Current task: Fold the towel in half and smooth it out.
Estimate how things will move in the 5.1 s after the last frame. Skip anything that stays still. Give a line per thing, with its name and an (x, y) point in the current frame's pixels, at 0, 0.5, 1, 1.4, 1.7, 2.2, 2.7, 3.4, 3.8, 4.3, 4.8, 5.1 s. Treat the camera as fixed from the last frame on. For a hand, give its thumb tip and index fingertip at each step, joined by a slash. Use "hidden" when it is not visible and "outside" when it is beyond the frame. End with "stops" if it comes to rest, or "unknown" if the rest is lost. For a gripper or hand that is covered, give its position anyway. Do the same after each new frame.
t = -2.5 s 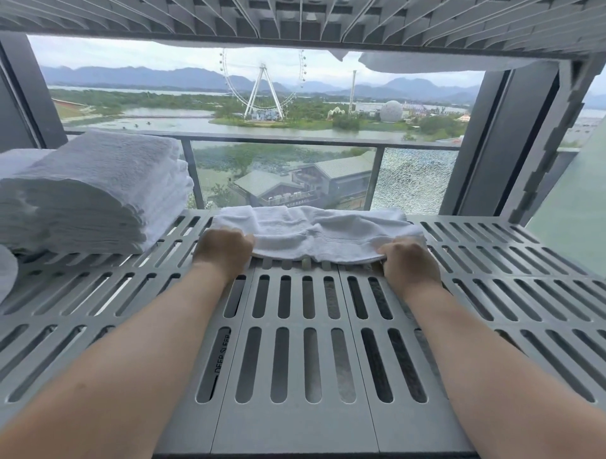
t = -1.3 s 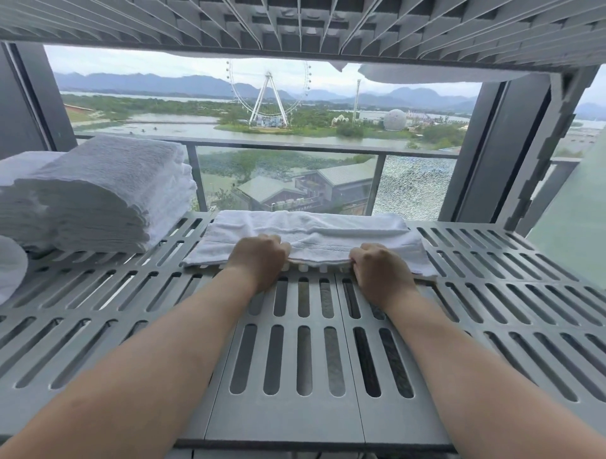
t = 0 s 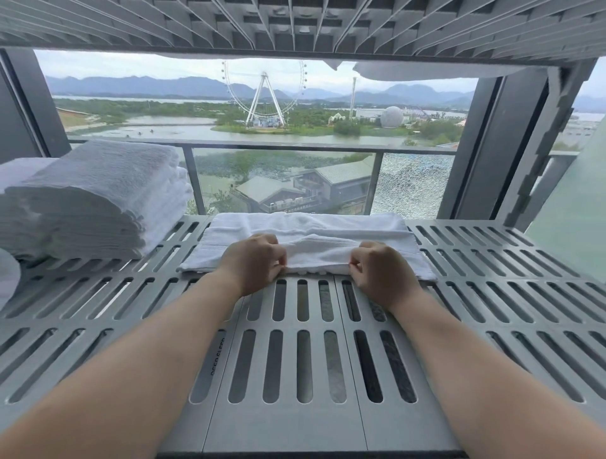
white towel: (311, 242) (311, 242) (310, 240) (311, 237) (314, 242) (314, 253) (305, 277) (311, 309) (325, 331) (339, 340) (339, 340) (310, 302)
left hand: (286, 263)/(284, 263) (285, 260)/(278, 264) (305, 261)/(295, 260) (285, 242)/(287, 243) (279, 251)/(283, 254) (279, 268)/(278, 268) (248, 308)/(264, 309) (246, 367)/(264, 370) (255, 414)/(260, 419) (322, 380)/(305, 376) (335, 307)/(300, 300) (291, 258)/(284, 252)
right hand: (358, 265)/(362, 273) (361, 266)/(352, 272) (363, 254)/(356, 254) (360, 261)/(356, 256) (386, 269)/(377, 268) (401, 286)/(390, 282) (412, 337)/(405, 336) (417, 395)/(408, 392) (430, 433)/(424, 428) (449, 397)/(453, 416) (363, 297)/(374, 296) (360, 262)/(357, 260)

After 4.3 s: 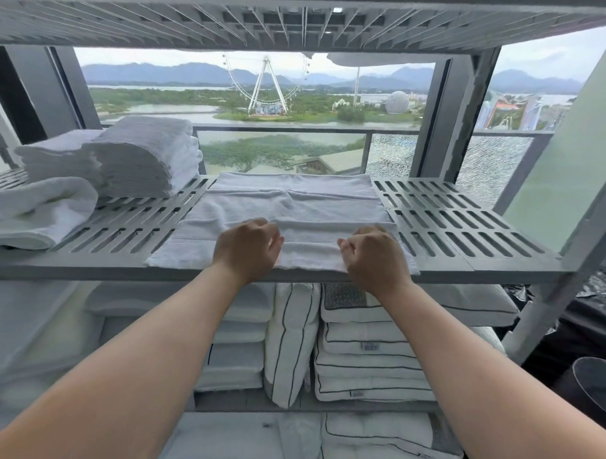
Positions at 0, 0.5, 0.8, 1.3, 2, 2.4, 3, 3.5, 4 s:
white towel: (292, 213) (292, 213) (285, 220) (289, 224) (289, 224) (288, 221) (282, 229) (288, 226) (292, 227)
left hand: (281, 235)/(273, 238) (294, 209)/(276, 212) (274, 195)/(271, 194) (280, 184)/(270, 184) (280, 189)/(271, 180) (278, 181)/(267, 165) (259, 169)/(257, 174) (236, 205)/(247, 208) (228, 209)/(247, 213)
right hand: (346, 239)/(353, 256) (316, 210)/(325, 213) (322, 196)/(322, 199) (316, 177)/(324, 183) (307, 177)/(298, 167) (306, 169)/(304, 172) (317, 174)/(313, 174) (336, 202)/(332, 201) (354, 197)/(350, 198)

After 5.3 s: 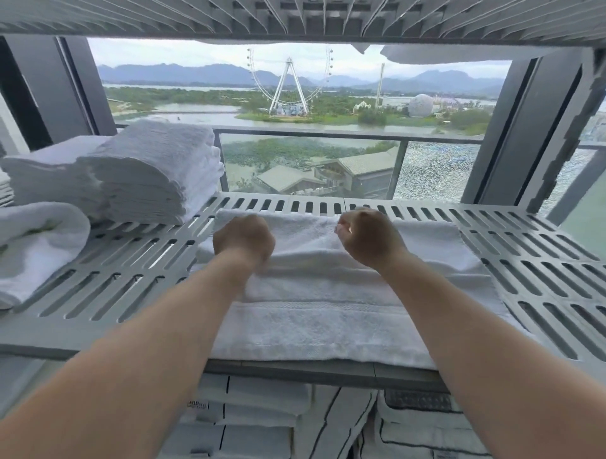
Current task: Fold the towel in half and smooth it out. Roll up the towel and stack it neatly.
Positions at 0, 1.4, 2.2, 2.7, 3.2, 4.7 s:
white towel: (327, 279) (351, 290) (355, 293) (343, 313) (348, 292) (322, 252)
left hand: (249, 236)/(258, 244) (363, 254)/(353, 240) (341, 345)/(339, 325) (262, 364)/(286, 364) (253, 294)/(270, 278) (279, 218)/(270, 218)
right hand: (343, 223)/(343, 229) (422, 254)/(426, 245) (392, 357)/(403, 335) (467, 387)/(439, 366) (476, 313)/(455, 292) (330, 217)/(337, 225)

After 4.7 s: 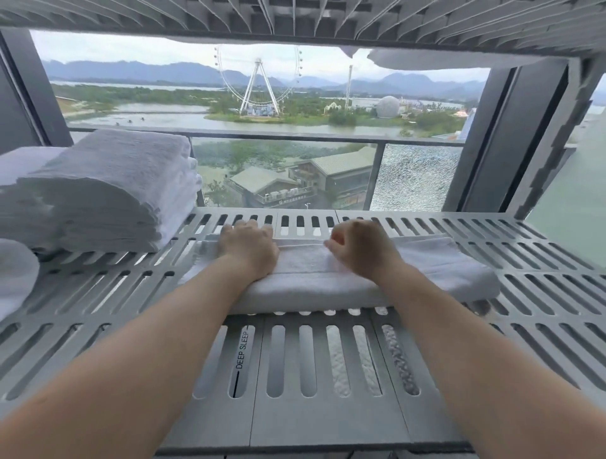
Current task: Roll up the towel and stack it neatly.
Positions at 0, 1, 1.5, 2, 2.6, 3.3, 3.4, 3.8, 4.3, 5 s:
white towel: (322, 276) (311, 266) (322, 270) (324, 281) (247, 273) (272, 261) (267, 262) (267, 265) (245, 282) (222, 299)
left hand: (271, 240)/(260, 239) (393, 263)/(390, 248) (396, 260)/(388, 251) (340, 266)/(322, 254) (195, 256)/(188, 270) (193, 210)/(194, 230) (206, 198)/(205, 218) (239, 235)/(229, 243) (210, 258)/(206, 237) (191, 302)/(204, 274)
right hand: (330, 238)/(338, 246) (432, 259)/(463, 262) (440, 242)/(438, 253) (358, 181)/(364, 183) (228, 226)/(231, 222) (199, 256)/(199, 250) (188, 269)/(180, 267) (192, 294)/(179, 293) (242, 277)/(279, 277) (247, 318)/(270, 260)

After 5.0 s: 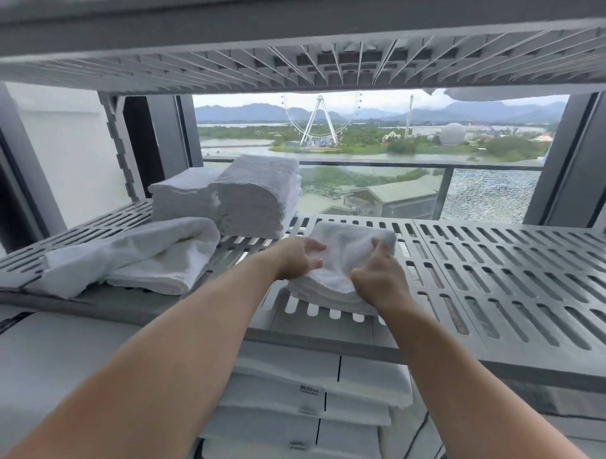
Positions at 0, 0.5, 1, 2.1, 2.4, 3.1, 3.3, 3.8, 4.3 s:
white towel: (343, 263) (323, 200) (255, 147) (255, 155) stops
white towel with yellowish stain: (142, 256) (142, 256) (142, 256) (142, 256) (142, 256) (142, 256) (142, 256) (174, 255) (188, 253)
left hand: (323, 263)/(328, 248) (302, 199)/(307, 181) (234, 145)/(240, 131) (239, 155)/(237, 161) (235, 164)/(242, 162) (195, 166)/(206, 165) (183, 185)/(190, 186) (155, 256)/(164, 236) (154, 232)/(163, 231)
right hand: (364, 273)/(377, 238) (343, 208)/(355, 174) (268, 153)/(275, 122) (261, 162)/(273, 146) (260, 167)/(274, 152) (218, 173)/(221, 176) (211, 203)/(212, 207) (173, 260)/(205, 249) (210, 254)/(214, 235)

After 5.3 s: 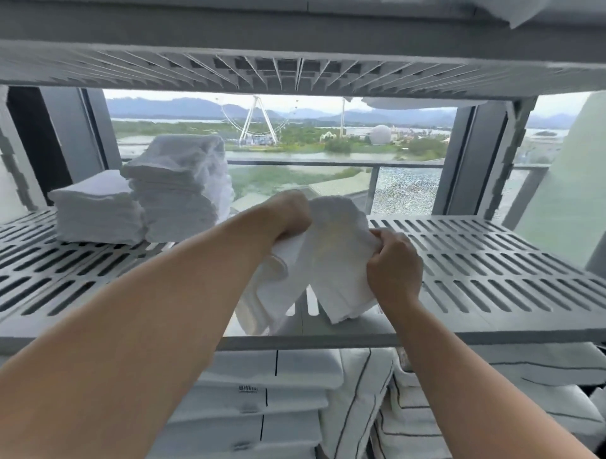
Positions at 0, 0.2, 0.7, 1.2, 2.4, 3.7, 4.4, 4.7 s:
white towel with yellowish stain: (317, 260) (333, 252) (337, 248) (330, 248) (333, 202) (335, 245) (312, 263) (310, 269)
left hand: (297, 216)/(300, 220) (321, 220)/(322, 220) (326, 251)/(320, 238) (310, 242)/(310, 240) (294, 198)/(303, 195) (299, 254)/(289, 272) (257, 228)/(250, 218) (263, 207)/(247, 211)
right hand: (385, 251)/(374, 232) (416, 242)/(404, 231) (345, 241)/(351, 240) (364, 241)/(359, 244) (355, 210)/(347, 199) (357, 245)/(368, 268) (313, 209)/(309, 214) (310, 214)/(299, 215)

